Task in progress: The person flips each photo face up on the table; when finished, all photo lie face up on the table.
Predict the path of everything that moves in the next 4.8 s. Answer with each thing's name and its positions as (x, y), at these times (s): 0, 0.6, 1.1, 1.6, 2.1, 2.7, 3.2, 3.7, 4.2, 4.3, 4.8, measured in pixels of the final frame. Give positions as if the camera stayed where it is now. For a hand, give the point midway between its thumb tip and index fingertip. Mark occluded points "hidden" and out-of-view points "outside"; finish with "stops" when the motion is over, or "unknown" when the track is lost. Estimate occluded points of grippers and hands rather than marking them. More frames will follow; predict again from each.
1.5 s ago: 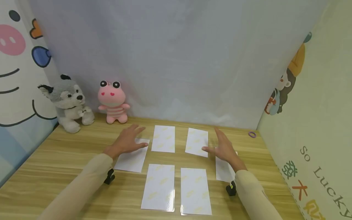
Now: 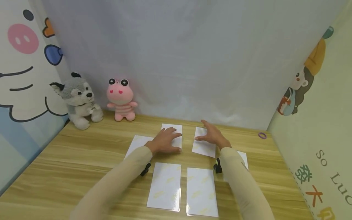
waterfall photo: (204, 143) (204, 143) (204, 143) (204, 143) (206, 141) (205, 140) (206, 138) (208, 134) (210, 131) (210, 130) (212, 128)
left hand: (179, 141) (192, 142) (194, 145) (194, 145) (194, 145) (194, 145) (199, 145) (206, 142) (207, 140) (207, 140) (204, 136)
right hand: (195, 128) (203, 129) (204, 130) (203, 129) (208, 120) (208, 127) (209, 125) (211, 122) (211, 120) stops

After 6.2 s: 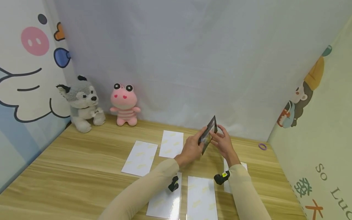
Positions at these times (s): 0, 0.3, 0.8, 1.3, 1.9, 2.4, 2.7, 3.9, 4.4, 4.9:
waterfall photo: (208, 135) (208, 135) (209, 138) (210, 142) (207, 148) (207, 149) (207, 149) (210, 149) stops
left hand: (201, 133) (199, 133) (198, 136) (199, 145) (198, 153) (196, 157) (198, 156) (170, 147) (167, 150) (167, 150)
right hand: (210, 127) (210, 129) (211, 130) (211, 131) (208, 137) (207, 138) (208, 138) (186, 133) (178, 131) (176, 131)

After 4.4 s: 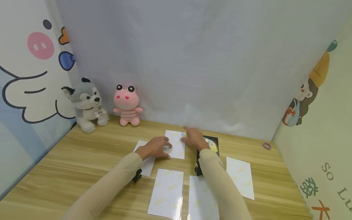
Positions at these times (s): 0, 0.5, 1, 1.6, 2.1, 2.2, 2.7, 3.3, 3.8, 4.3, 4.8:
woman portrait photo: (175, 144) (175, 144) (175, 144) (175, 143) (178, 140) (180, 138) (181, 133) (181, 134) (179, 133) stops
left hand: (169, 150) (169, 150) (169, 150) (169, 150) (175, 146) (177, 145) (180, 135) (177, 132) (175, 129) (173, 126) (172, 126)
right hand: (180, 131) (178, 131) (179, 124) (179, 130) (183, 127) (185, 125) (186, 120) (185, 119) (184, 119) (183, 122) (182, 125)

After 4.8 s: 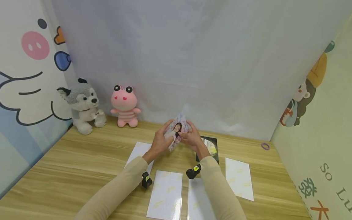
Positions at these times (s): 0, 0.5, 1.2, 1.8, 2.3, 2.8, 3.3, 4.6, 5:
woman portrait photo: (177, 131) (178, 133) (179, 135) (179, 142) stops
left hand: (171, 127) (170, 128) (171, 135) (171, 142) (171, 145) (172, 145) (172, 145) (146, 155) (141, 161)
right hand: (181, 125) (182, 127) (185, 126) (184, 130) (184, 132) (184, 134) (184, 131) (157, 139) (153, 143)

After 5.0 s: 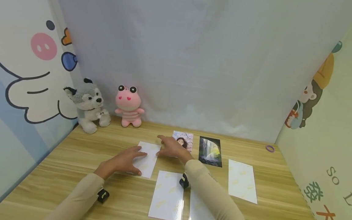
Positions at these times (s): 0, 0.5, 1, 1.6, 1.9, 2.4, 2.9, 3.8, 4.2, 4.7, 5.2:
jungle tree photo: (144, 159) (144, 159) (143, 160) (144, 161) (146, 160) (154, 149) (158, 144) (161, 140) (162, 142) (159, 142) (160, 136)
left hand: (144, 161) (144, 162) (144, 162) (144, 162) (145, 161) (151, 154) (155, 147) (155, 143) (155, 142) (153, 137) (151, 131)
right hand: (156, 143) (154, 142) (155, 137) (153, 143) (153, 142) (159, 132) (162, 128) stops

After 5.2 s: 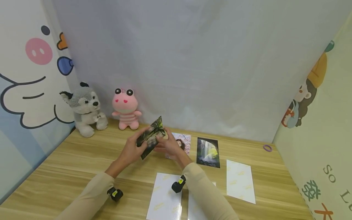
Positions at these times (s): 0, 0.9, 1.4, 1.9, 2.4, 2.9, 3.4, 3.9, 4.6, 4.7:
jungle tree photo: (151, 137) (151, 143) (149, 148) (145, 146) (142, 148) (138, 156) (138, 158) stops
left hand: (148, 133) (143, 123) (148, 131) (145, 131) (141, 133) (140, 141) (138, 144) (137, 146) (143, 143) (147, 144)
right hand: (159, 130) (158, 132) (156, 133) (155, 135) (150, 146) (146, 154) (145, 155) (144, 157) (154, 152) (158, 151)

